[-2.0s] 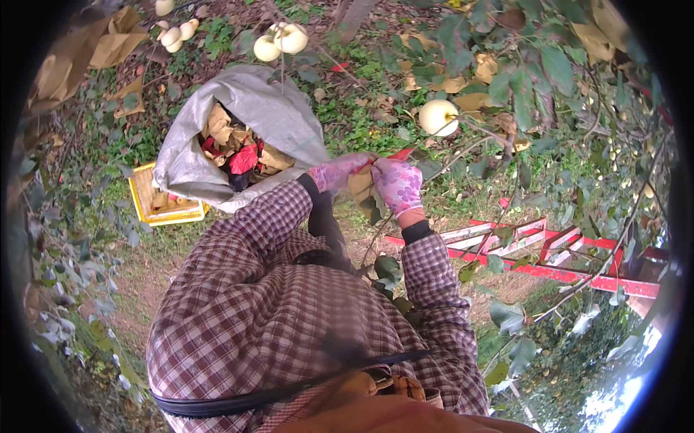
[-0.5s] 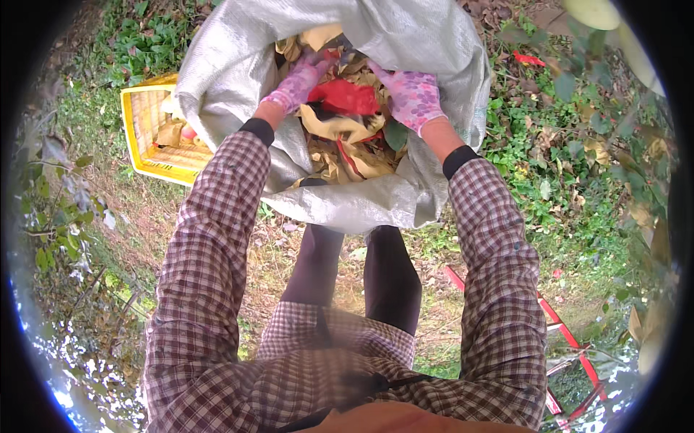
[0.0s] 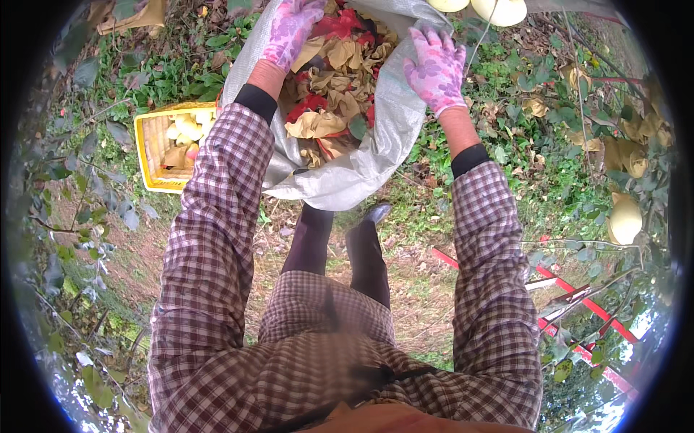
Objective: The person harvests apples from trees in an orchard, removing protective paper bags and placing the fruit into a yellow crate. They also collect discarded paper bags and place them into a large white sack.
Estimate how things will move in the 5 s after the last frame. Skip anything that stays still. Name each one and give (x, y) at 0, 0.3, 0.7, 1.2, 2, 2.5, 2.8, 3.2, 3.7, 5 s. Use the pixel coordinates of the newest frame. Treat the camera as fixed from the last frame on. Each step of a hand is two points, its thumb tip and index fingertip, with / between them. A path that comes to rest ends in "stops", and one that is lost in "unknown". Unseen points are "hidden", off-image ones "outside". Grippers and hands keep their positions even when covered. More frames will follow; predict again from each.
large white woven sack: (331, 100) (375, 92) stops
brown paper fruit bag with red lining: hidden hidden (610, 201) (610, 201) (610, 201) (610, 201) (610, 201) (610, 201) (634, 179) (596, 176)
left hand: (314, 14)/outside (300, 121)/(303, 114) (353, 259)/(356, 261) (391, 253)/(397, 247) (512, 227)/(512, 214) (523, 250)/(522, 239) (511, 283)/(516, 269) (525, 176)/(523, 179) (627, 187)/(634, 187) (604, 171)/(611, 164)
right hand: (407, 61)/(412, 30) (339, 174)/(340, 150) (400, 293)/(401, 279) (497, 292)/(523, 283) (483, 244)/(483, 238) (477, 226)/(476, 213) (547, 222)/(550, 214) (598, 234)/(603, 228) (634, 211)/(644, 213) (609, 198)/(617, 196)

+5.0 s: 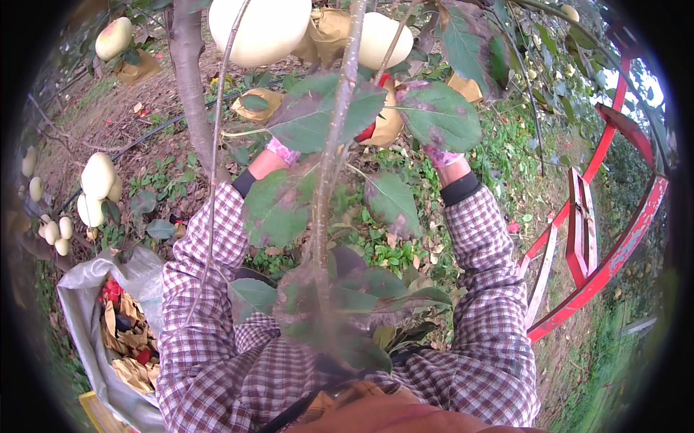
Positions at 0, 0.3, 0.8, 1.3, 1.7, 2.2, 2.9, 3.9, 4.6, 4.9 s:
brown paper fruit bag with red lining: (380, 121) (356, 132) (405, 89) (394, 85) (385, 97) (401, 97) hidden (344, 180) (357, 185) (341, 215)
brown paper fruit bag with red lining: (464, 87) (464, 87) (453, 85) (447, 85) (445, 75) (441, 84) (443, 80) (421, 148) (400, 157) (383, 195)
left hand: (322, 98)/(320, 84) (366, 141)/(368, 119) (410, 57)/(403, 47) (420, 34)/(414, 26) (380, 49)/(377, 48) (384, 95)/(388, 81) (326, 77)/(324, 72) (352, 152)/(359, 135) (376, 133)/(378, 135) (381, 188)/(370, 185)
right hand: (392, 95)/(397, 81) (373, 140)/(372, 129) (439, 48)/(445, 33) (443, 40)/(443, 33) (472, 59)/(470, 55) (450, 87)/(454, 63) (460, 66)/(463, 60) (440, 115)/(443, 113) (440, 116)/(441, 110) (447, 80)/(446, 61)

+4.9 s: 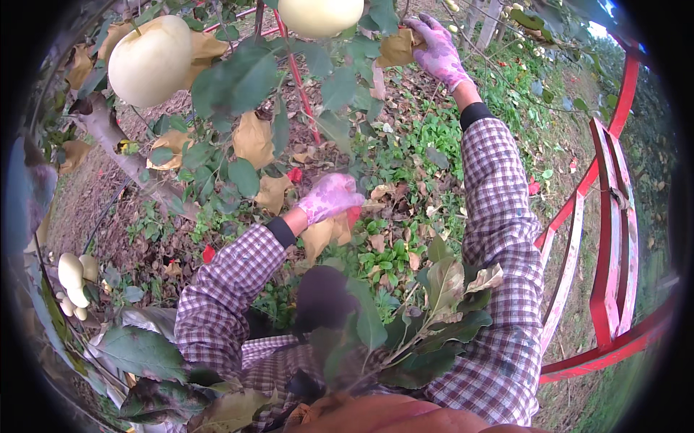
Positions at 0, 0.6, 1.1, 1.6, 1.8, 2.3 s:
brown paper fruit bag with red lining: (325, 233) (360, 94) (381, 91) (375, 83) (351, 96) (350, 101)
brown paper fruit bag with red lining: (398, 48) (395, 32) (414, 43) (395, 40) (399, 35) (402, 45)
left hand: (362, 197)/(349, 195) (397, 44)/(384, 31) (395, 53)/(387, 42) (380, 77)/(373, 63) (400, 43)/(389, 31) (384, 43)/(374, 31)
right hand: (416, 43)/(408, 20) (401, 36)/(399, 20) (436, 27)/(437, 29) (423, 29)/(422, 26) (415, 25)/(418, 18) (424, 23)/(429, 23)

